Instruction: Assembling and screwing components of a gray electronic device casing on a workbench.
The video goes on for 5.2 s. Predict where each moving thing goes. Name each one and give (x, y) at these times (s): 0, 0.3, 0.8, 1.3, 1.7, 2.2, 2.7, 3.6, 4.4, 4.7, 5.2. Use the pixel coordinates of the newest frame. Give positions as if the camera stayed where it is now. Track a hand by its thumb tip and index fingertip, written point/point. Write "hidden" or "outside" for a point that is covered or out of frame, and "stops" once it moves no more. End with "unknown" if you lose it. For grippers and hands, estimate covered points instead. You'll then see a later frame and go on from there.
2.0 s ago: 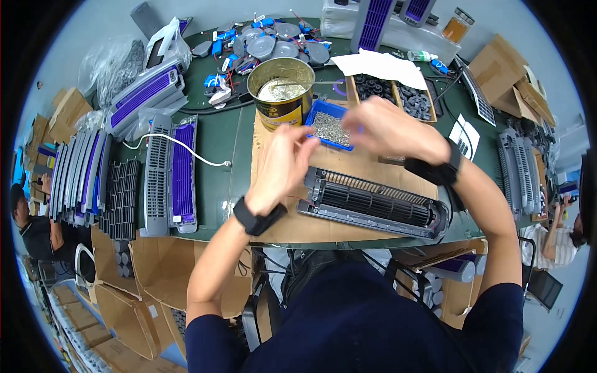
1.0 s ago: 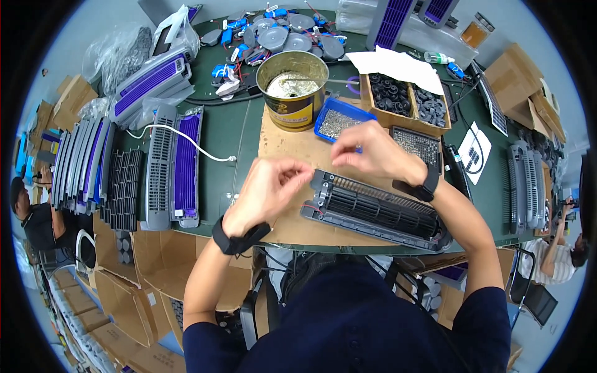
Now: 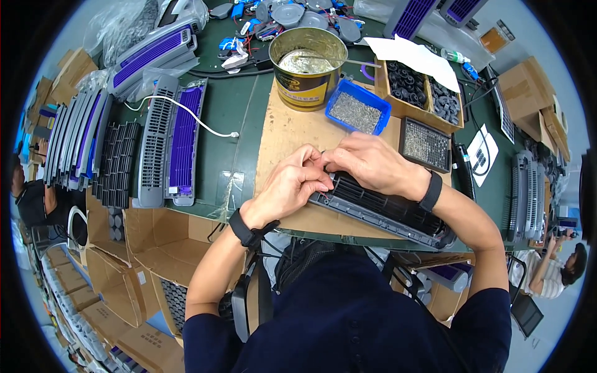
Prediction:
gray tower fan casing with black rotor: (384, 205) (387, 201) (390, 201) (395, 204) (383, 202) (380, 201) (375, 201) (361, 195) (349, 188) (363, 193) (389, 196)
black electric screwdriver: (465, 170) (465, 170) (466, 177) (517, 172) (415, 130) (404, 123) (386, 120) (401, 168) (394, 188) (413, 162) (493, 163)
left hand: (324, 188)/(329, 186) (322, 186)/(327, 160) (334, 180)/(326, 150) (342, 186)/(328, 155) (347, 189)/(332, 156) (348, 192)/(334, 158) (349, 196)/(335, 162) (362, 228)/(352, 187) (362, 229)/(352, 190) (360, 222)/(350, 183) (255, 120)/(243, 106)
right hand: (341, 168)/(329, 160) (358, 157)/(342, 141) (463, 192)/(475, 177) (541, 178)/(527, 125) (486, 147)/(412, 84) (475, 149)/(394, 92) (438, 154)/(364, 110) (464, 217)/(391, 142) (456, 221)/(375, 151) (477, 203)/(399, 132) (486, 174)/(499, 159)

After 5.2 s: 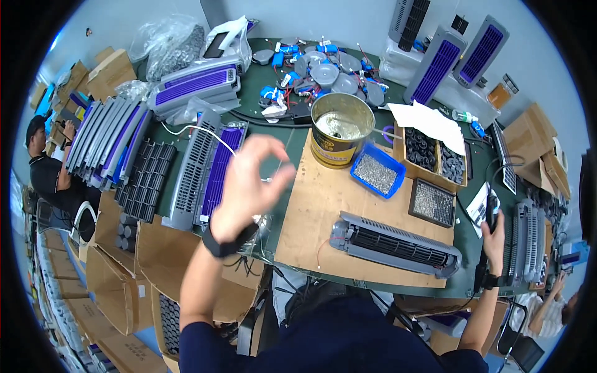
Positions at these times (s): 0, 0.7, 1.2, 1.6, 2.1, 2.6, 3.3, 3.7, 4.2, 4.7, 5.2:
black electric screwdriver: (492, 213) (474, 228) (476, 225) (477, 233) stops
gray end cap with blue battery and wires: hidden (269, 98) (248, 85) (271, 114) (370, 235) (378, 234) (378, 232) (379, 233) (362, 234) (316, 202) (279, 209)
left hand: (289, 172)/(281, 158) (273, 108)/(264, 101) (260, 83)/(251, 81) (236, 83)/(277, 89) (364, 228)/(371, 210) (376, 241)/(370, 215) (380, 246)/(373, 207) (379, 249)/(370, 204) (366, 253)/(363, 206) (313, 218)/(309, 183) (278, 218)/(276, 198)
right hand: (485, 224)/(498, 208) (471, 241)/(478, 226) (469, 243)/(476, 229) (466, 240)/(471, 227) (385, 251)/(388, 237) (389, 264)/(390, 254) (385, 264)/(386, 257) (390, 255)/(392, 248) (394, 245)/(386, 214) (318, 229)/(330, 225) (326, 253)/(336, 233)

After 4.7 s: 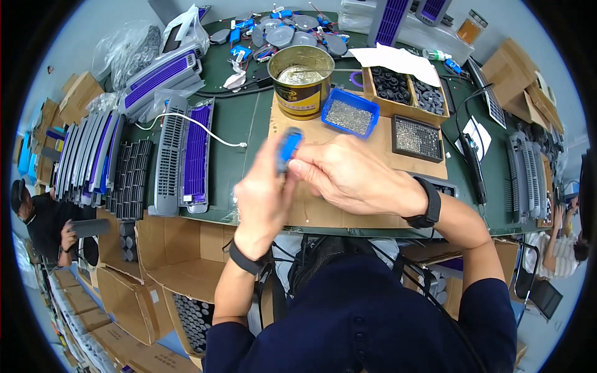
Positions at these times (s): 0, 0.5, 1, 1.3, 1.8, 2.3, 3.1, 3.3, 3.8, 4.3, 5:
gray tower fan casing with black rotor: (437, 188) (395, 180) (383, 209) (382, 202) (382, 202) (382, 202) (382, 210) (383, 211) (381, 211) (381, 213) (384, 219)
gray end cap with blue battery and wires: (289, 149) (258, 169) (309, 171) (309, 175) (311, 176) (313, 176) (318, 178) (318, 180) (321, 179) (321, 182) (322, 188)
left hand: (292, 169)/(278, 131) (259, 178)/(254, 160) (320, 181)/(303, 158) (319, 186)/(299, 162) (318, 187)/(300, 158) (318, 188)/(302, 156) (323, 193)/(313, 153) (338, 203)/(322, 155) (349, 203)/(328, 155) (335, 195)/(321, 156) (348, 229)/(324, 161)
right hand: (294, 174)/(308, 170) (315, 206)/(321, 183) (348, 208)/(334, 164) (333, 171)/(353, 162) (330, 158)/(359, 165) (333, 163)/(356, 160) (339, 183)/(330, 181) (340, 185)/(332, 184) (351, 189)/(342, 186) (352, 193)/(343, 188) (344, 203)/(343, 191)

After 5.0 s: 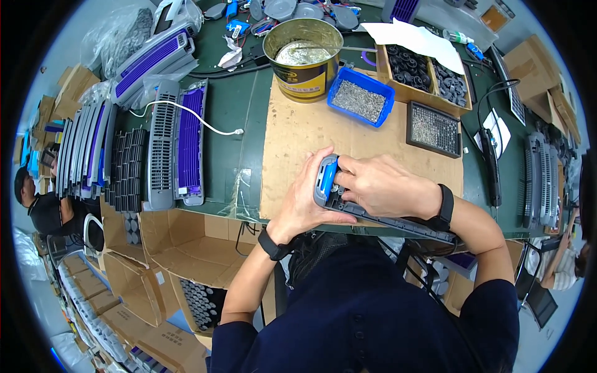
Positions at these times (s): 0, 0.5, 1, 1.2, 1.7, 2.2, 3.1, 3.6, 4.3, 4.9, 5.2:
gray tower fan casing with black rotor: (392, 220) (392, 222) (398, 201) (406, 186) (476, 263) (502, 176) (442, 193) (439, 202) (442, 211) (435, 208) (434, 208)
gray end cap with blue battery and wires: (326, 180) (327, 183) (339, 167) (326, 131) (476, 177) (533, 196) (530, 226) (523, 252) (516, 257) (505, 253) (503, 254)
left hand: (353, 226)/(329, 149) (353, 227)/(330, 152) (366, 213)/(335, 128) (371, 203)/(328, 86) (455, 246)/(529, 156) (500, 220)/(551, 135) (488, 234)/(536, 173) (479, 249)/(533, 210) (472, 248)/(526, 215) (482, 249)/(532, 210) (477, 247)/(527, 213)
right hand: (350, 199)/(349, 184) (352, 203)/(344, 203) (395, 178)/(375, 160) (513, 182)/(503, 149) unknown

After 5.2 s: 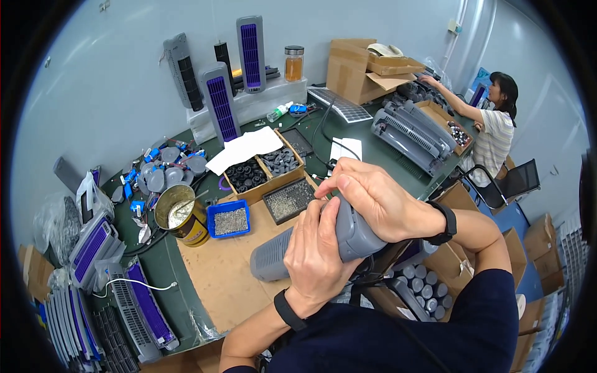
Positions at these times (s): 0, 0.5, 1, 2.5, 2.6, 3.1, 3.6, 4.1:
gray tower fan casing with black rotor: (282, 253) (276, 254) (272, 244) (285, 267) (284, 268) (290, 272) stops
gray end cap with blue battery and wires: (356, 230) (351, 229) (223, 220) (237, 278) (237, 278) (248, 284) (247, 283) (249, 279)
left hand: (356, 242)/(332, 197) (356, 241)/(325, 194) (278, 252)/(234, 214) (255, 293)/(238, 264) (255, 294)/(239, 264) (264, 300)/(248, 268) (268, 300)/(243, 263) (272, 299)/(243, 258)
right hand: (342, 178)/(326, 194) (337, 183)/(318, 185) (300, 280)/(264, 210) (310, 274)/(277, 246) (310, 276)/(278, 247) (303, 279)/(271, 254) (304, 281)/(269, 253) (297, 278)/(270, 253)

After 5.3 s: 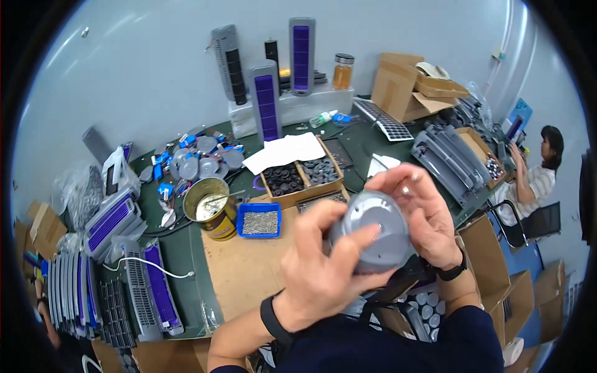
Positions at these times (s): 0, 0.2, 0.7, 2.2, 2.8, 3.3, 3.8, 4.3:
gray tower fan casing with black rotor: (334, 238) (343, 256) (352, 266) (316, 274) (324, 277) (314, 276) (331, 251) (245, 276)
gray end cap with blue battery and wires: (376, 230) (410, 260) (421, 271) (404, 258) (410, 269) (402, 265) (371, 253) (317, 251)
left hand: (381, 263)/(375, 225) (401, 279)/(415, 267) (404, 286)/(427, 282) (399, 273)/(379, 232) (405, 275)/(388, 242) (403, 272)/(376, 237) (369, 274)/(362, 241) (305, 273)/(318, 225)
right hand: (415, 241)/(387, 160) (412, 218)/(390, 222) (406, 206)/(410, 178) (396, 250)/(383, 226) (399, 254)/(396, 251) (398, 309)/(385, 238) (394, 237)/(367, 192) (388, 199)/(395, 189)

